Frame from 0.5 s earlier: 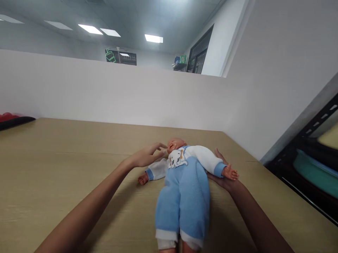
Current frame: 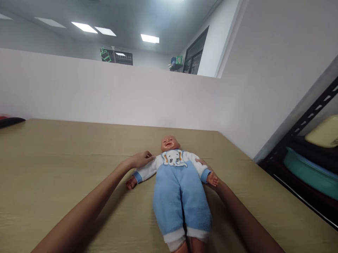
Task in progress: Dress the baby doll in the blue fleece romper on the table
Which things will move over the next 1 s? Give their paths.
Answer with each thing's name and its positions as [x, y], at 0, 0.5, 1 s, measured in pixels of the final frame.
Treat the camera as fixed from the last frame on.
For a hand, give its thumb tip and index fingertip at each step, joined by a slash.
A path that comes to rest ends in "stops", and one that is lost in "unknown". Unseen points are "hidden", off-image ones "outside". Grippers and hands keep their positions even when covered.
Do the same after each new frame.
baby doll in blue and white fleece romper: [178, 181] [157, 183] [158, 184]
left hand: [156, 158]/[152, 161] [141, 161]/[134, 166] [131, 165]/[131, 172]

